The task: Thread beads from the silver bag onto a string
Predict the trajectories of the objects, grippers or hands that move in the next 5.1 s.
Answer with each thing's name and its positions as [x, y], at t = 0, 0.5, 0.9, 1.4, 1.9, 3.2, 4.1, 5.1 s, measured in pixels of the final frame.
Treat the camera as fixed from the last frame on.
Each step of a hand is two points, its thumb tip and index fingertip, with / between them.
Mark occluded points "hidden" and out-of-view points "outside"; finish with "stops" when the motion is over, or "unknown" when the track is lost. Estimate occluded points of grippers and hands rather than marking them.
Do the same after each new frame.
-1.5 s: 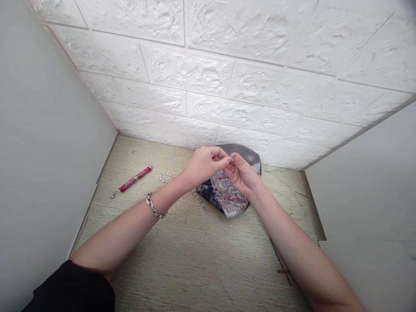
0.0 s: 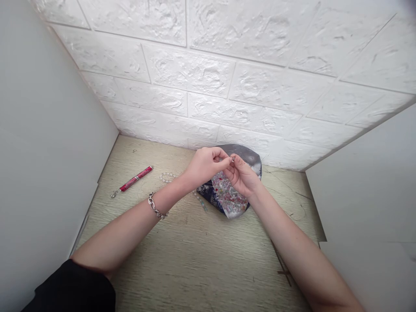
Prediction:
left hand: [231, 160]/[228, 164] [230, 161]/[226, 165] [230, 161]/[226, 166] [229, 157]/[227, 158] [228, 158]/[227, 158] [229, 161]/[226, 160] [231, 162]/[228, 159] [231, 163]/[230, 155]
right hand: [233, 157]/[232, 157] [233, 157]/[232, 158] [233, 160]/[231, 158] [233, 154]/[231, 155] [233, 155]/[230, 155] [230, 155]/[230, 156] [231, 157]/[229, 162] [230, 159]/[225, 162]

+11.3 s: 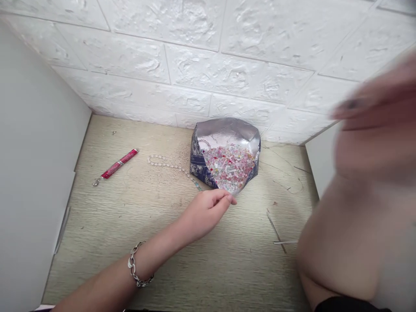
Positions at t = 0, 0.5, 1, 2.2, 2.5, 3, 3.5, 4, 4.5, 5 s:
thin clear string with beads: [233, 199] [232, 198] [232, 198] [207, 181] [210, 186] [210, 174] [208, 177] [211, 175] [211, 174] [206, 172]
left hand: [233, 198]/[236, 207] [231, 196]/[235, 205] [231, 196]/[235, 206] [204, 168]/[219, 176] [210, 189]/[223, 174] [208, 175]/[216, 165] [208, 179]/[214, 161] [211, 177]/[216, 166] [209, 176]/[215, 167] [206, 171]/[209, 166]

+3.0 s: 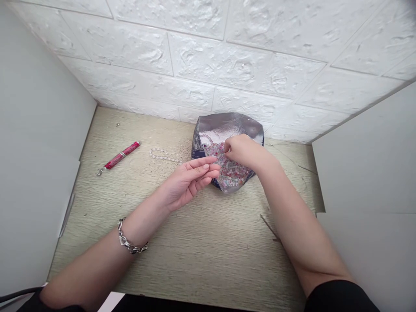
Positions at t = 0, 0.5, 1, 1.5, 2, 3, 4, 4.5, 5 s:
thin clear string with beads: [209, 169] [207, 171] [211, 170] [210, 169] [206, 167] [205, 169] [206, 179] [206, 174] [210, 167]
left hand: [207, 169]/[215, 160] [207, 173]/[213, 155] [210, 172]/[215, 160] [209, 171]/[215, 162] [205, 165]/[209, 161] [203, 166]/[209, 160] [205, 174]/[217, 152] [206, 176]/[214, 153] [207, 168]/[205, 154]
right hand: [230, 154]/[228, 156] [229, 179]/[230, 172] [230, 166]/[231, 162] [236, 153]/[235, 152] [237, 168]/[230, 169] [241, 168]/[234, 170] [230, 168]/[233, 171] [230, 152]/[233, 160] [219, 166]/[224, 171]

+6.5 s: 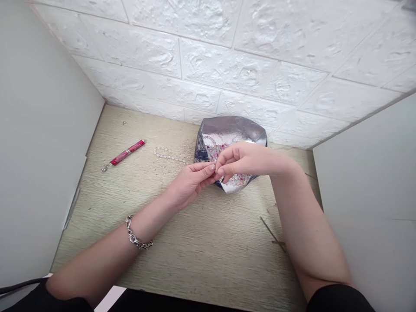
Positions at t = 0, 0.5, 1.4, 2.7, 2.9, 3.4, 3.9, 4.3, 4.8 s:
left hand: [218, 166]/[222, 168] [211, 161]/[212, 161] [212, 164]/[214, 164] [212, 167]/[216, 162] [212, 168]/[216, 161] [213, 168]/[217, 160] [212, 167]/[217, 161] [213, 167]/[218, 163] [212, 162]/[212, 162]
right hand: [221, 174]/[217, 177] [218, 165]/[212, 164] [217, 166]/[214, 168] [219, 166]/[213, 168] [218, 167]/[213, 169] [216, 168]/[212, 170] [212, 165]/[215, 173] [216, 165]/[213, 173] [221, 162]/[225, 170]

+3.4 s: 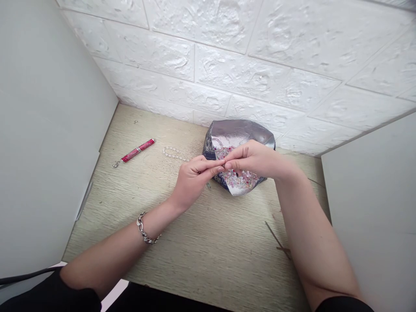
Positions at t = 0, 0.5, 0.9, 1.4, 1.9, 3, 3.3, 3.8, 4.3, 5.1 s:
thin clear string with beads: [224, 164] [223, 164] [223, 164] [222, 164] [228, 168] [227, 171] [221, 180] [220, 181] [221, 179] [227, 173]
left hand: [222, 169]/[226, 161] [221, 168]/[226, 162] [222, 168]/[227, 164] [221, 163]/[221, 164] [213, 161]/[229, 170] [210, 156]/[239, 170] [211, 156]/[240, 171] [211, 157]/[237, 171] [221, 170]/[233, 175] [224, 175]/[228, 170]
right hand: [225, 169]/[220, 171] [222, 166]/[223, 174] [226, 166]/[221, 174] [230, 164]/[233, 171] [234, 162]/[238, 171] [253, 150]/[250, 157] [243, 139]/[244, 145] [232, 160]/[234, 159] [241, 154]/[257, 170] [232, 176]/[244, 185]

